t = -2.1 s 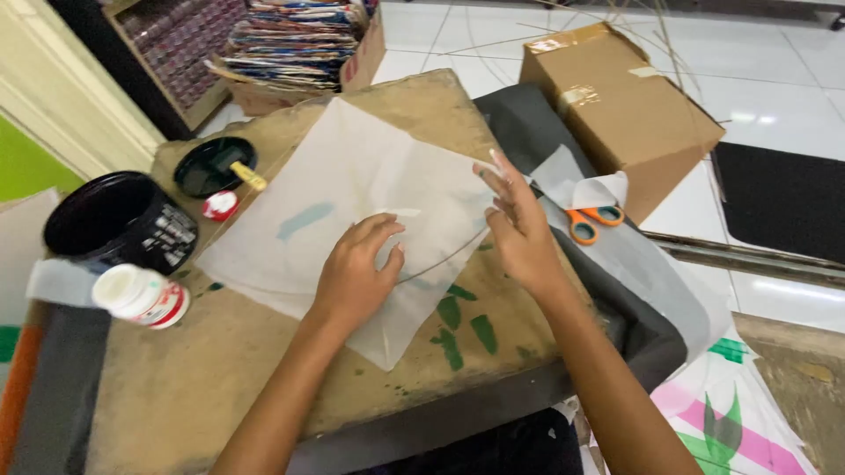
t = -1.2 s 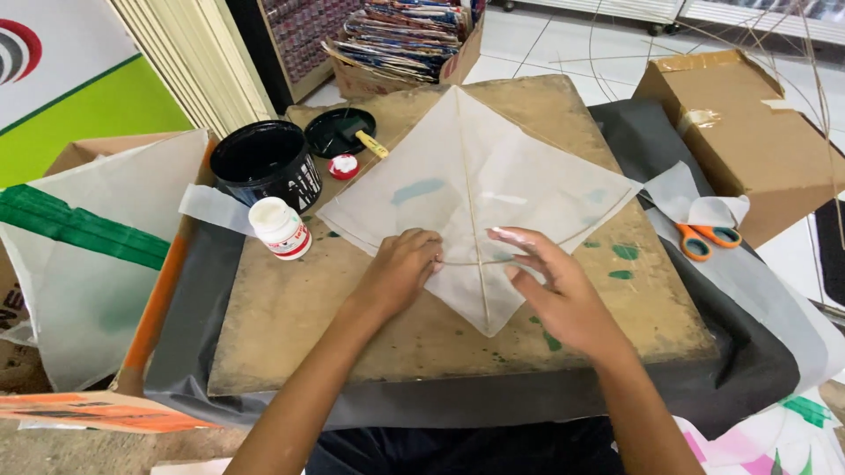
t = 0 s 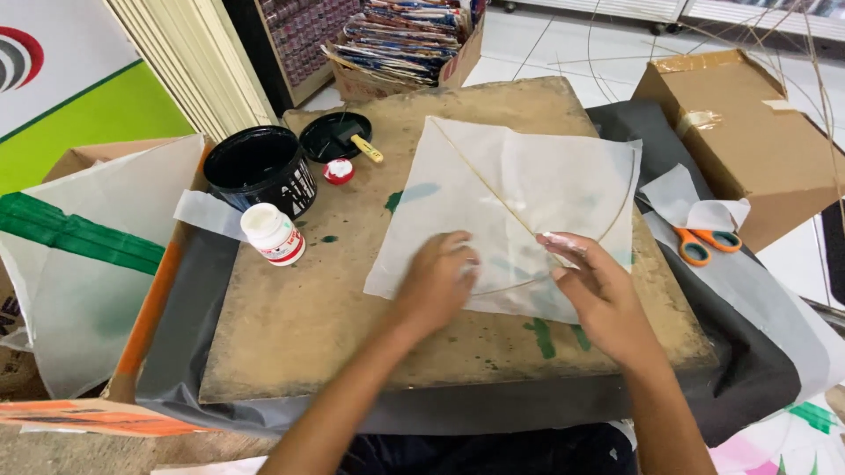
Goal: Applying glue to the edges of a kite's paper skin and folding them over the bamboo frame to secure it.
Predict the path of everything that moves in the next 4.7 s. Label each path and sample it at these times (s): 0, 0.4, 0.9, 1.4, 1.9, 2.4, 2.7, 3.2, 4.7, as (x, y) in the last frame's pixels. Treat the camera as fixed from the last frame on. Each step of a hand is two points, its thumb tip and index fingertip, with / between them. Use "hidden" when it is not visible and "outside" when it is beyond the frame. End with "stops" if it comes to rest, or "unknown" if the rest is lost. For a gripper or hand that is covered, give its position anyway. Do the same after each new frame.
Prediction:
white glue jar with red label: (273, 235) (273, 235) (273, 235) (273, 235) (277, 231) (290, 232) (292, 233) (305, 236) (271, 229)
left hand: (469, 272)/(475, 266) (428, 295)/(423, 291) (460, 310)/(452, 306) (377, 239)/(384, 225) (242, 236)/(240, 224) (272, 247)/(253, 207) (278, 245)/(263, 210) (297, 250)/(289, 218) (279, 245)/(218, 196)
right hand: (557, 272)/(547, 236) (507, 281)/(497, 246) (521, 276)/(515, 240) (470, 253)/(457, 216) (296, 221)/(274, 206) (310, 224)/(273, 228) (317, 236)/(287, 240) (316, 249)/(297, 249) (318, 233)/(262, 219)

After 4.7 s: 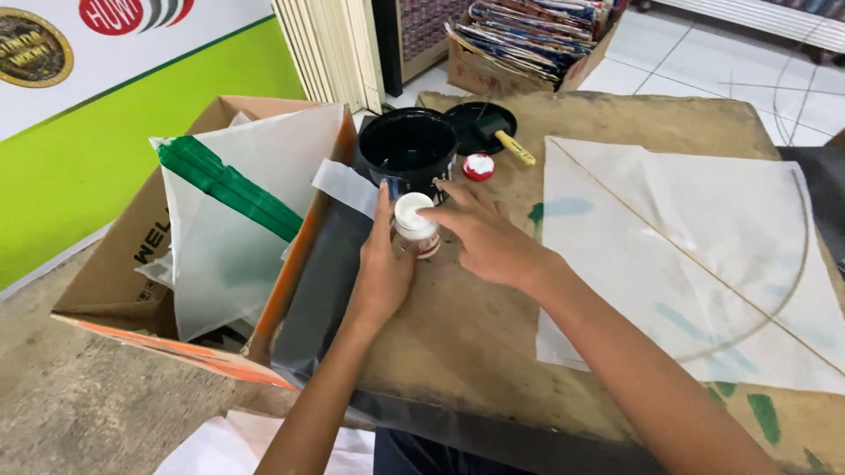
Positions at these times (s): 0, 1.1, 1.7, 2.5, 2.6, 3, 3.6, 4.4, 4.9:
left hand: (425, 244)/(383, 183) (548, 361)/(559, 342) (544, 349)/(545, 344) (549, 331)/(545, 333) (546, 331)/(542, 333) (548, 330)/(544, 333) (543, 305)/(549, 289) (575, 326)/(581, 304) (579, 331)/(588, 307)
right hand: (470, 241)/(416, 214) (616, 396)/(587, 365) (616, 420)/(572, 373) (591, 387)/(583, 365) (586, 385)/(571, 356) (589, 377)/(561, 341) (584, 378)/(555, 342) (622, 410)/(598, 367) (599, 400)/(580, 351)

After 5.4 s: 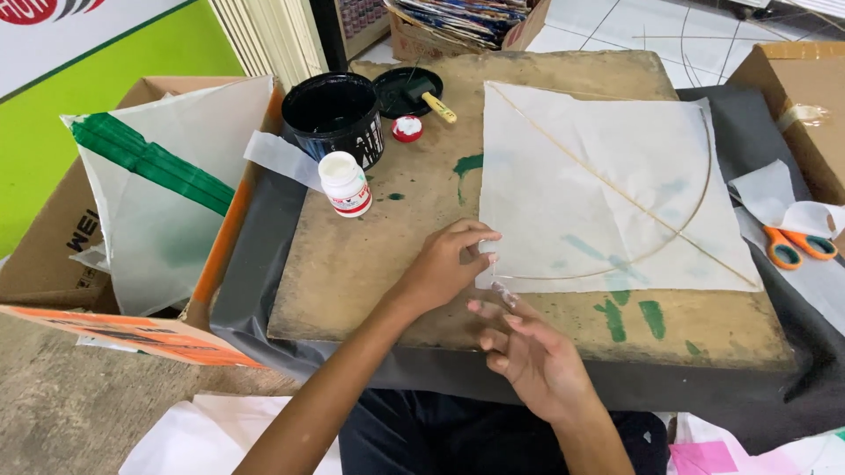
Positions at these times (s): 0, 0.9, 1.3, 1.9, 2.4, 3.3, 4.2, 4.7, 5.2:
left hand: (492, 257)/(501, 239) (489, 276)/(489, 242) (487, 273)/(491, 237) (490, 278)/(494, 231) (489, 280)/(493, 228) (488, 279)/(489, 223) (491, 280)/(491, 227) (480, 260)/(480, 223) (477, 253)/(482, 219)
right hand: (507, 319)/(497, 294) (502, 281)/(512, 206) (495, 283)/(512, 206) (503, 273)/(511, 208) (494, 281)/(508, 211) (497, 280)/(508, 213) (498, 280)/(508, 215) (543, 237)/(531, 206) (557, 229)/(557, 199)

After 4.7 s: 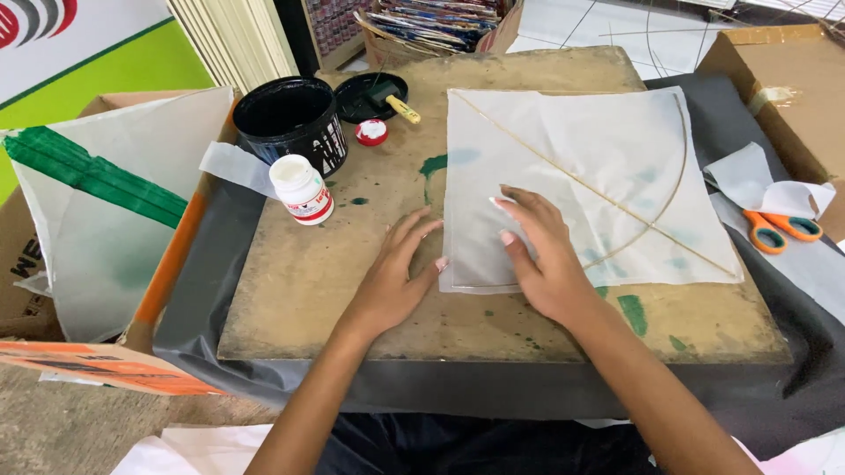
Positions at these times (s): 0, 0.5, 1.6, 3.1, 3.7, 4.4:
white paper kite with bamboo frame: (581, 185) (581, 185) (569, 210) (565, 206) stops
left hand: (442, 261)/(442, 222) (438, 254)/(443, 218) (467, 255)/(478, 230) (491, 193)/(479, 175) (494, 181)/(485, 170) (492, 212)/(482, 187)
right hand: (507, 232)/(491, 198) (521, 222)/(518, 189) (578, 308)/(558, 238) (528, 167)/(527, 127) (517, 155)/(517, 116) (537, 210)/(537, 162)

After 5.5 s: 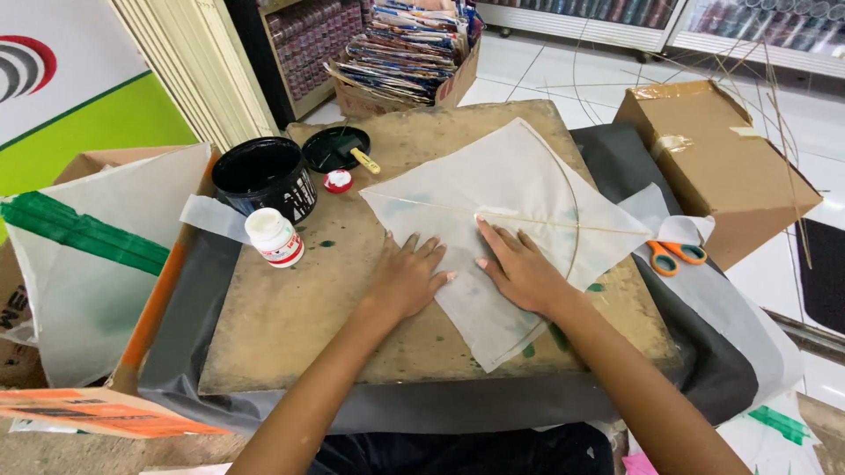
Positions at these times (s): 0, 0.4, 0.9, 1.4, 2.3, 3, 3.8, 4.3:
white paper kite with bamboo frame: (506, 231) (503, 228) (504, 229) (505, 217) (515, 211) stops
white glue jar with red label: (275, 237) (275, 237) (275, 237) (275, 237) (275, 237) (277, 236) (305, 249) (305, 249)
left hand: (451, 271)/(445, 248) (453, 273)/(448, 253) (452, 276)/(449, 255) (447, 256)/(442, 236) (342, 244)/(342, 222) (250, 238)/(238, 212) (303, 261)/(291, 230) (306, 265)/(290, 231)
right hand: (479, 259)/(475, 218) (476, 260)/(468, 222) (486, 271)/(479, 226) (474, 256)/(475, 215) (386, 258)/(376, 213) (277, 248)/(270, 227) (312, 284)/(302, 264) (306, 276)/(300, 259)

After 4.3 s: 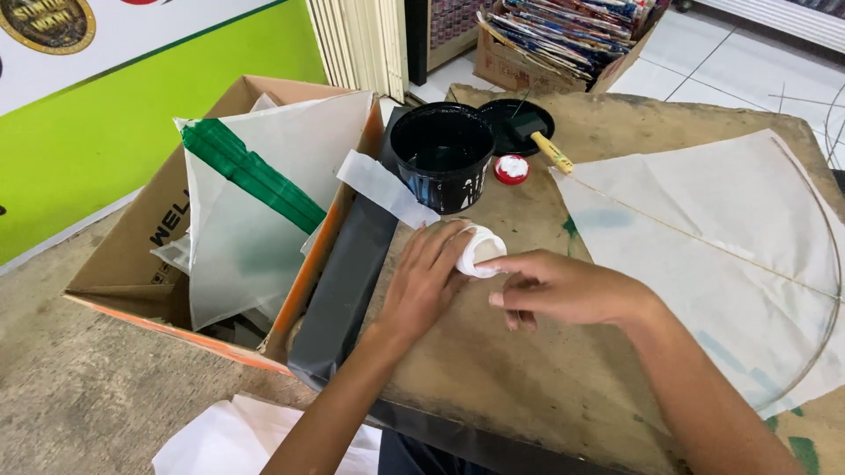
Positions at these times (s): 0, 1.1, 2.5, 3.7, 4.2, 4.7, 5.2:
white paper kite with bamboo frame: (723, 257) (723, 257) (767, 281) (760, 282) (757, 289) (748, 287) (748, 289)
white glue jar with red label: (477, 251) (462, 240) stops
left hand: (478, 272)/(476, 232) (549, 295)/(561, 278) (554, 288)/(562, 265) (559, 295)/(558, 265) (561, 284)/(554, 257) (573, 297)/(571, 266) (565, 291)/(561, 262)
right hand: (498, 300)/(479, 267) (636, 288)/(645, 227) (585, 325)/(575, 271) (617, 366)/(609, 308) (671, 390)/(648, 331) (615, 352)/(601, 292) (595, 361)/(590, 291)

